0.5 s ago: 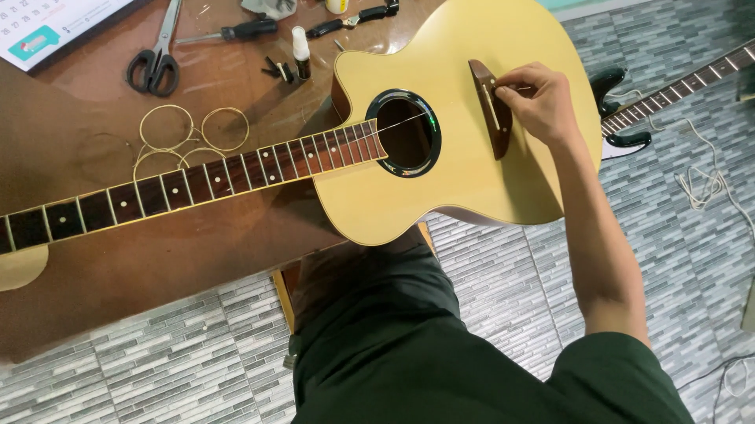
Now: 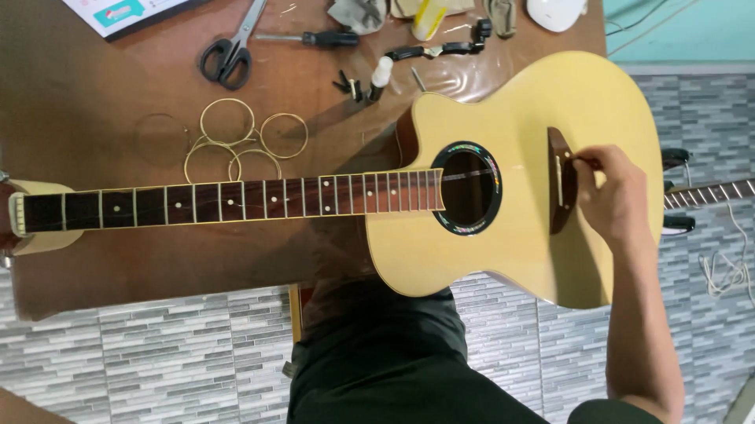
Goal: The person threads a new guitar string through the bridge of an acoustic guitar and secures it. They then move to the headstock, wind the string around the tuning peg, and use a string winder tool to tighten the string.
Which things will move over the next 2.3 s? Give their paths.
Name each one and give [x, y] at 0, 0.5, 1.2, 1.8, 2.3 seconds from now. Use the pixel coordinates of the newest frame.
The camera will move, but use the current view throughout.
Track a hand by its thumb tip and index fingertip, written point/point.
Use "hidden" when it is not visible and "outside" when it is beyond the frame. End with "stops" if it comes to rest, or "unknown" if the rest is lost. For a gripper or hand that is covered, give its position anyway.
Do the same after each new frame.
thin guitar string: [295, 196] [286, 209] stops
small spray bottle with white cap: [380, 78] [380, 78] [375, 86] [366, 57] [384, 49]
right hand: [583, 163]/[577, 157] [379, 119]/[370, 127] [384, 90]/[377, 73] [364, 47]/[366, 36] [372, 93]/[368, 99]

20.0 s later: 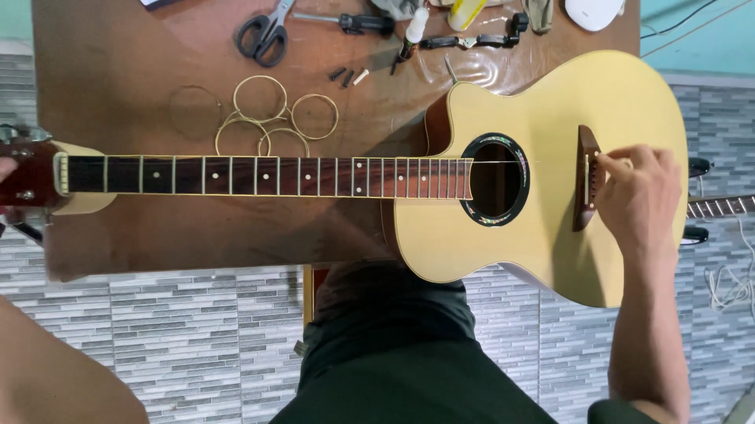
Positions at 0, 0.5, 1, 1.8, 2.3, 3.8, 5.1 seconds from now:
thin guitar string: [307, 165] [304, 172] [297, 169] [120, 224] [112, 285] [192, 312] [155, 284]
right hand: [628, 179]/[595, 158] [383, 79]/[385, 85] [352, 86]/[358, 70] [137, 215]/[144, 227] [135, 289]/[116, 288] [191, 318]/[191, 314] [160, 284]/[160, 275]

